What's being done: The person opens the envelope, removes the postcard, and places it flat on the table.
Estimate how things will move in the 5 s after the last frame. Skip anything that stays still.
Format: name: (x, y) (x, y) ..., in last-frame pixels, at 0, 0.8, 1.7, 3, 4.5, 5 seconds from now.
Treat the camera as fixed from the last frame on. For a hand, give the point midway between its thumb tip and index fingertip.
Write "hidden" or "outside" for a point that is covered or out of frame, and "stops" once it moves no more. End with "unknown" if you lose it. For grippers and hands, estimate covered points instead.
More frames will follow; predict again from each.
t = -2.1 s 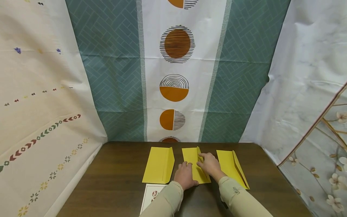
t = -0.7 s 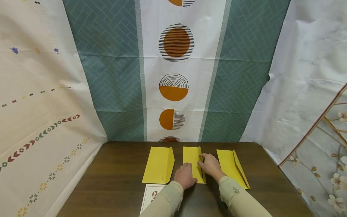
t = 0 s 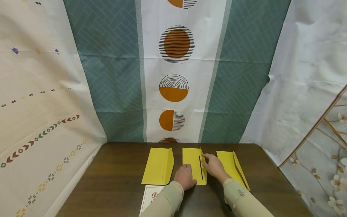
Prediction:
left hand: (192, 175) (192, 175) (191, 175) (197, 172) (194, 169) (193, 169)
right hand: (201, 159) (206, 164) (207, 165) (205, 167) (204, 163) (204, 161)

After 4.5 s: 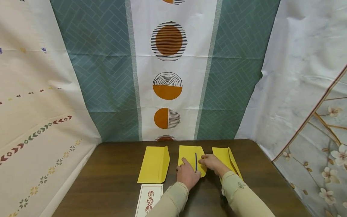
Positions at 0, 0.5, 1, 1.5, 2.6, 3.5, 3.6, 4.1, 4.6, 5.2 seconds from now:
blue postcard with white lettering: (196, 163) (196, 163) (196, 162) (198, 163) (201, 162) (203, 163) (205, 164) (209, 176) (199, 192) (193, 200)
left hand: (189, 166) (189, 166) (189, 167) (191, 169) (191, 174) (191, 175) (191, 175) (187, 171) (177, 162) (172, 162)
right hand: (199, 160) (200, 158) (196, 161) (199, 161) (204, 161) (209, 163) (210, 163) (214, 175) (206, 190) (199, 199)

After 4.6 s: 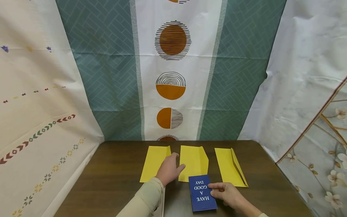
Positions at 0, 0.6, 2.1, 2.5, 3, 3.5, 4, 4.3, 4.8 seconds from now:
blue postcard with white lettering: (202, 193) (195, 202) (194, 203) (194, 200) stops
left hand: (180, 162) (175, 162) (178, 162) (188, 163) (214, 173) (232, 188) (233, 193) stops
right hand: (208, 191) (201, 200) (197, 201) (206, 184) (232, 163) (234, 160) stops

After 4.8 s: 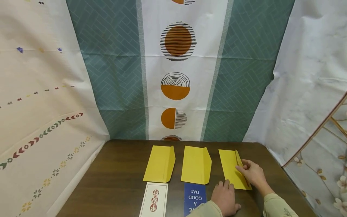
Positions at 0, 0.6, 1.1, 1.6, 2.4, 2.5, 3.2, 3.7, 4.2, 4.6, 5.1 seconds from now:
yellow envelope: (235, 169) (233, 170) (231, 169) (222, 171) (226, 171) stops
left hand: (235, 198) (233, 197) (231, 199) (228, 197) (228, 198) (228, 198) (230, 196) stops
right hand: (239, 164) (238, 168) (238, 168) (230, 169) (236, 173) (237, 173) (236, 173) (232, 172) (231, 171) (232, 171) (230, 169)

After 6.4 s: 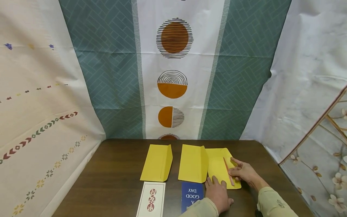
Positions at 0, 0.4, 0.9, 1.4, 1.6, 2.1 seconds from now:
orange postcard: (229, 171) (229, 171) (231, 170) (233, 170) (237, 171) (247, 171)
right hand: (229, 166) (231, 166) (230, 167) (237, 166) (243, 167) (253, 168)

